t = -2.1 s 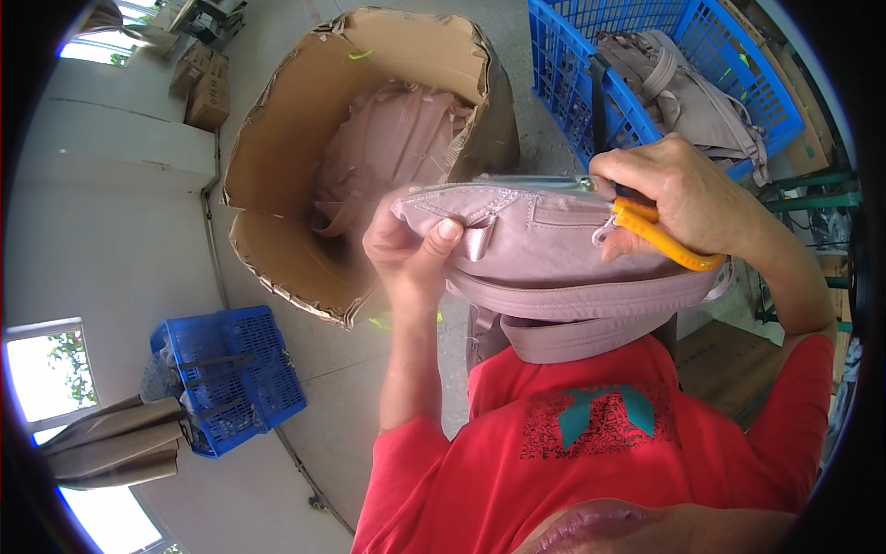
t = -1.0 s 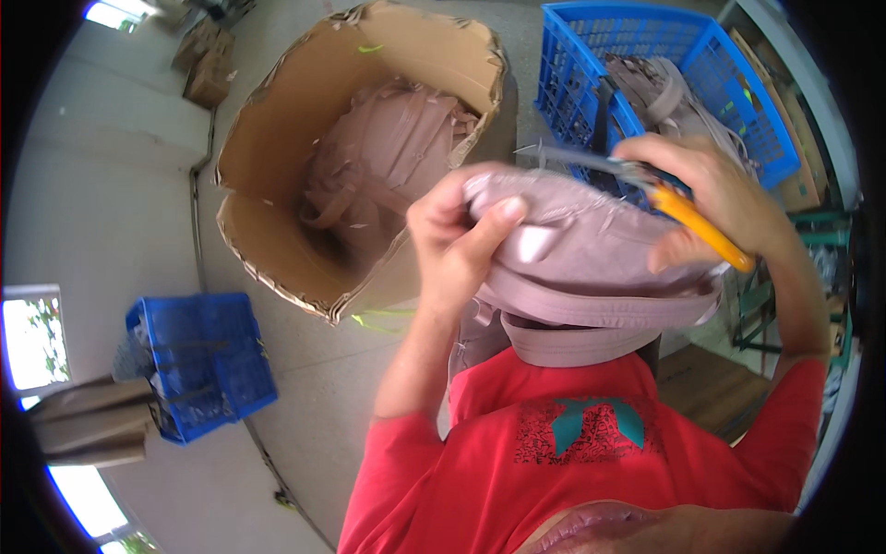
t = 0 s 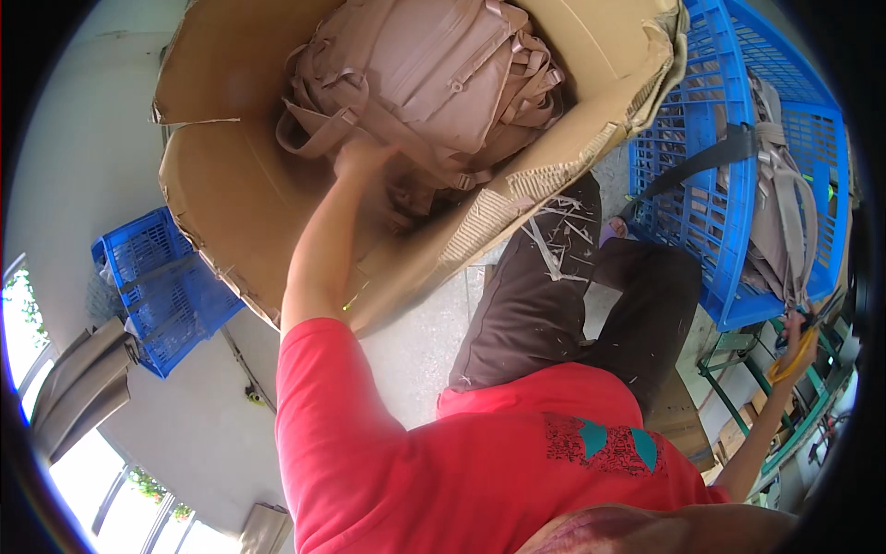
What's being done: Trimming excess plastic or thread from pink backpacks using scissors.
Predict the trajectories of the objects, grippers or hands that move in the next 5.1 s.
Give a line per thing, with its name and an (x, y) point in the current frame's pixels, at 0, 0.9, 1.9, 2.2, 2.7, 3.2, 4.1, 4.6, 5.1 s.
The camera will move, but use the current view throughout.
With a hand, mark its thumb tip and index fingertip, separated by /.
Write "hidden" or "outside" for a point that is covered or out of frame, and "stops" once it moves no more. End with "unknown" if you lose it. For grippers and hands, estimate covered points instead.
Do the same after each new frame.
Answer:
yellow and teal handled scissors: (799, 346) hidden (794, 417) (779, 383) (752, 386) (711, 391) (707, 365) (712, 367) (709, 381)
pink backpack: (422, 86) hidden (675, 410) (610, 401) (568, 378) (508, 238) (501, 250) (495, 261) (497, 268)

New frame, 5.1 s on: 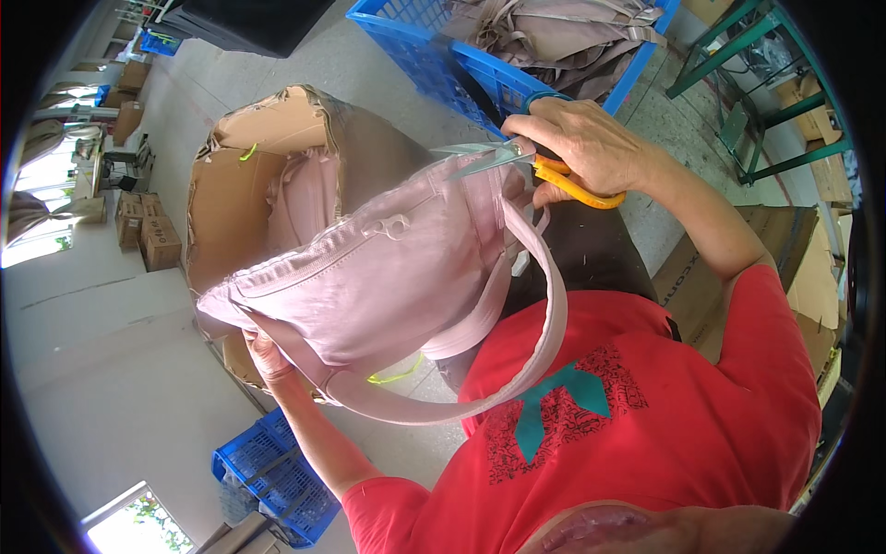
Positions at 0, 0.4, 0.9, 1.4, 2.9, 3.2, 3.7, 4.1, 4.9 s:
yellow and teal handled scissors: (533, 158) (544, 153) (535, 159) (527, 165) (462, 194) (466, 196) (454, 208) (424, 224) (400, 236)
pink backpack: (377, 274) (376, 274) (391, 286) (389, 282) (383, 291) (381, 294) (379, 300) (378, 303) (368, 309)
left hand: (261, 322)/(254, 286) (260, 323)/(252, 288) (265, 331)/(257, 291) (266, 328)/(259, 291) (276, 329)/(263, 296) (278, 334)/(263, 301) (278, 342)/(260, 315) (283, 343)/(263, 319) (289, 342)/(283, 326)
right hand: (532, 197)/(526, 142) (540, 191)/(542, 145) (560, 226)/(501, 138) (547, 212)/(520, 151) (475, 239)/(459, 177) (482, 244)/(465, 179) (474, 261)/(458, 195) (453, 281)/(425, 211) (426, 283)/(404, 227)

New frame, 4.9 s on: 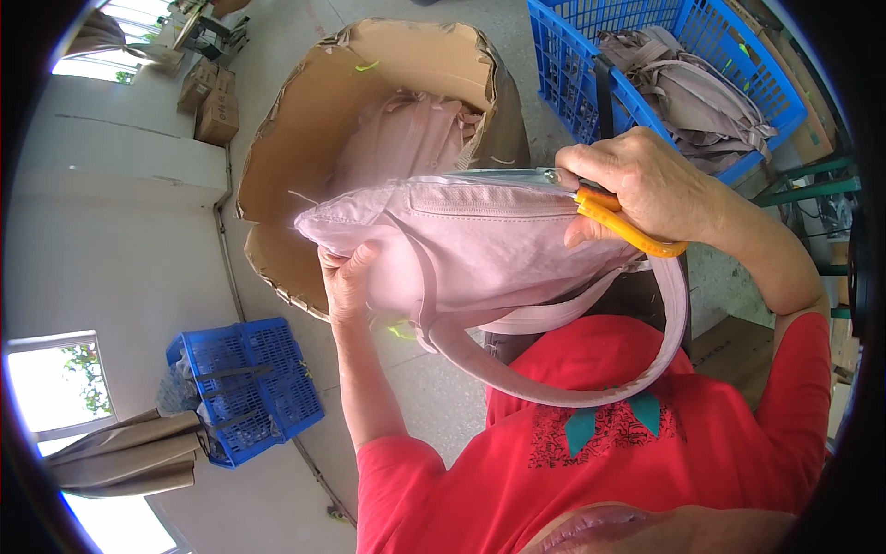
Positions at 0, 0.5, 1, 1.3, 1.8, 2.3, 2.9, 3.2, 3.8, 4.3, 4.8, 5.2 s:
yellow and teal handled scissors: (577, 188) (560, 192) (553, 196) (551, 198) (552, 198) (603, 119) (646, 110) (672, 107) (693, 217) (756, 123) (613, 109) (625, 36)
pink backpack: (471, 249) (471, 253) (467, 257) (468, 259) (477, 256) (512, 238) (527, 214) (388, 132) (591, 186) (694, 150) (499, 196) (560, 231)
left hand: (372, 244)/(367, 227) (379, 245)/(373, 227) (381, 247)/(372, 227) (382, 248)/(373, 226) (392, 250)/(381, 214) (414, 226)/(416, 200) (398, 204)/(391, 180) (338, 260)/(334, 232) (588, 272)/(595, 229) (563, 284)/(577, 257) (409, 126)/(398, 112) (435, 157)/(433, 142)
right hand: (577, 240)/(585, 182) (561, 250)/(570, 178) (555, 266)/(561, 180) (553, 257)/(561, 186) (554, 273)/(555, 185) (584, 204)/(573, 121) (635, 181)/(616, 95) (682, 130)/(636, 86) (664, 175)/(660, 168) (732, 83)/(719, 68) (586, 161)/(570, 85) (627, 102)/(573, 36)

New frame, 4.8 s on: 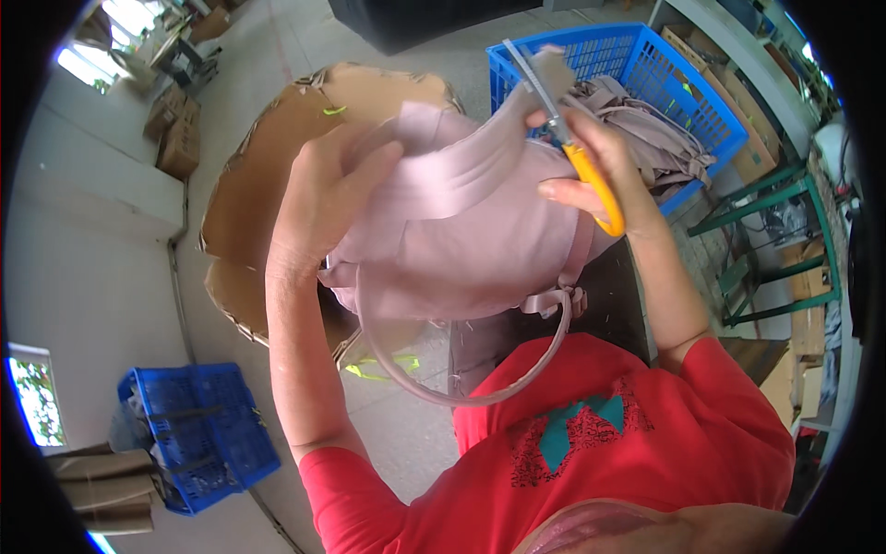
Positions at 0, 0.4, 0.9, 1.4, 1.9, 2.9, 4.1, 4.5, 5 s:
yellow and teal handled scissors: (569, 144) (584, 82) (603, 290) (644, 284) (590, 195) (578, 199) (583, 216) (583, 215) (596, 195)
pink backpack: (471, 222) (471, 263) (449, 242) (439, 240) (463, 269) (472, 278) (477, 281) (483, 280) (488, 280)
left hand: (397, 155)/(383, 145) (421, 182)/(417, 171) (389, 157)/(385, 157) (354, 179)/(358, 185) (392, 203)/(384, 194) (376, 213)/(370, 206) (383, 218)/(380, 212) (393, 218)/(388, 212) (397, 218)/(388, 210)
right hand: (546, 190)/(534, 125) (583, 135)/(542, 83) (603, 288)/(611, 261) (627, 305)/(633, 262) (599, 256)/(584, 173) (581, 245)/(573, 190) (585, 261)/(577, 207) (584, 266)/(573, 199) (586, 255)/(579, 189)

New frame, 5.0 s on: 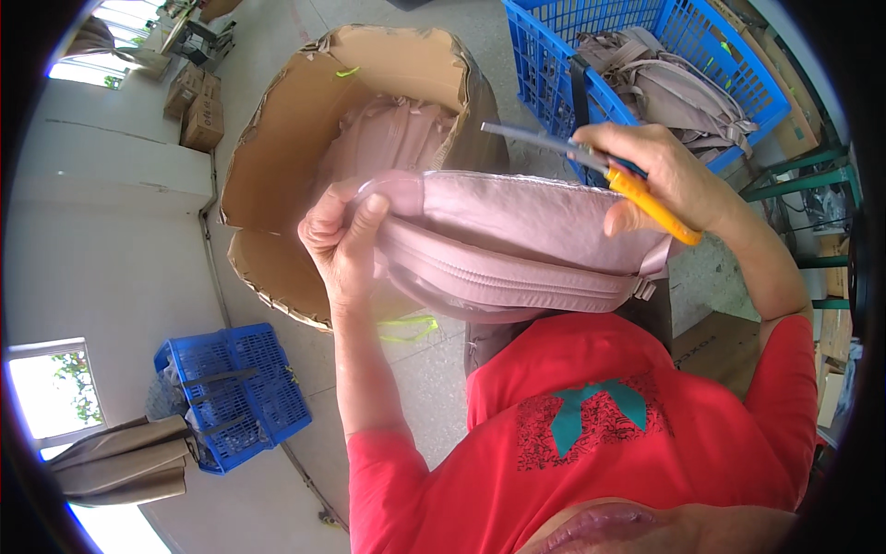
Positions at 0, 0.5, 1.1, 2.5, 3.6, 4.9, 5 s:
yellow and teal handled scissors: (609, 168) (562, 166) (574, 165) (633, 129) (792, 106) (610, 46) (687, 69)
pink backpack: (512, 242) (517, 234) (526, 233) (548, 236) (679, 93) stops
pink backpack: (390, 138) (390, 138) (390, 138) (390, 138) (387, 182) (404, 116) (456, 91)
left hand: (386, 196)/(378, 188) (427, 190)/(415, 176) (434, 192)/(419, 181) (509, 176)/(460, 105) (395, 199)/(385, 192) outside (242, 12)/outside
right hand: (596, 237)/(588, 160) (579, 239)/(549, 137) (570, 217)/(568, 145) (618, 184)/(596, 102) (742, 66)/(752, 67) (549, 89)/outside (612, 105)/(630, 21)

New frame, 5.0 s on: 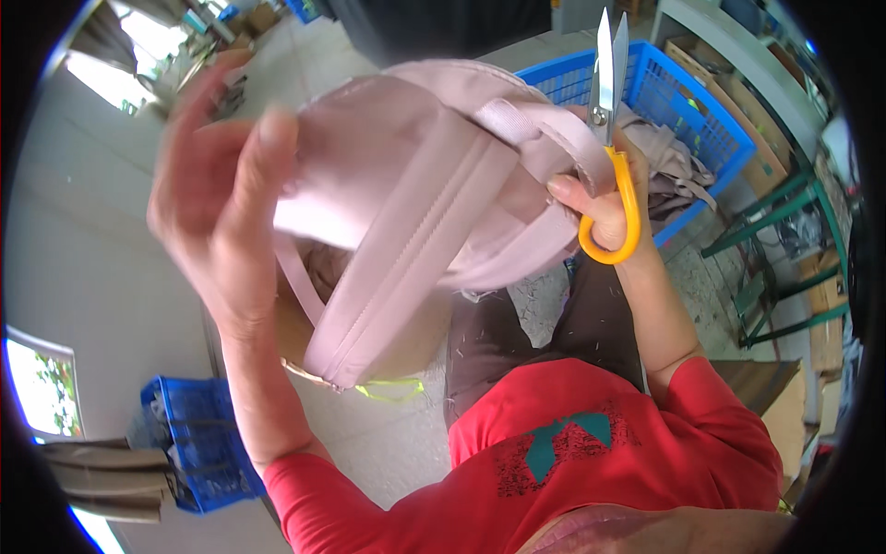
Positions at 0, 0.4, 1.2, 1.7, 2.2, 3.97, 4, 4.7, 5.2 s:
yellow and teal handled scissors: (609, 145) (620, 309) (640, 246) (637, 248) (638, 245) (615, 206) (615, 205) (602, 208) (594, 206)
pink backpack: (422, 194) (506, 269) (532, 282) (530, 277) (532, 281) (504, 281) stops
left hand: (283, 125)/(244, 95) (427, 216)/(427, 204) (515, 211)/(493, 215) (513, 214)/(501, 216) (515, 230)/(501, 224) (389, 212)/(372, 200) (390, 212)/(373, 200) (385, 215)/(369, 206) (384, 219)/(366, 212)
right hand: (548, 187)/(561, 115) (597, 307)/(584, 261) (631, 284)/(638, 231) (624, 281)/(635, 237) (629, 277)/(644, 240) (625, 268)/(601, 188) (626, 263)/(602, 188) (602, 243)/(605, 196) (598, 245)/(600, 199)

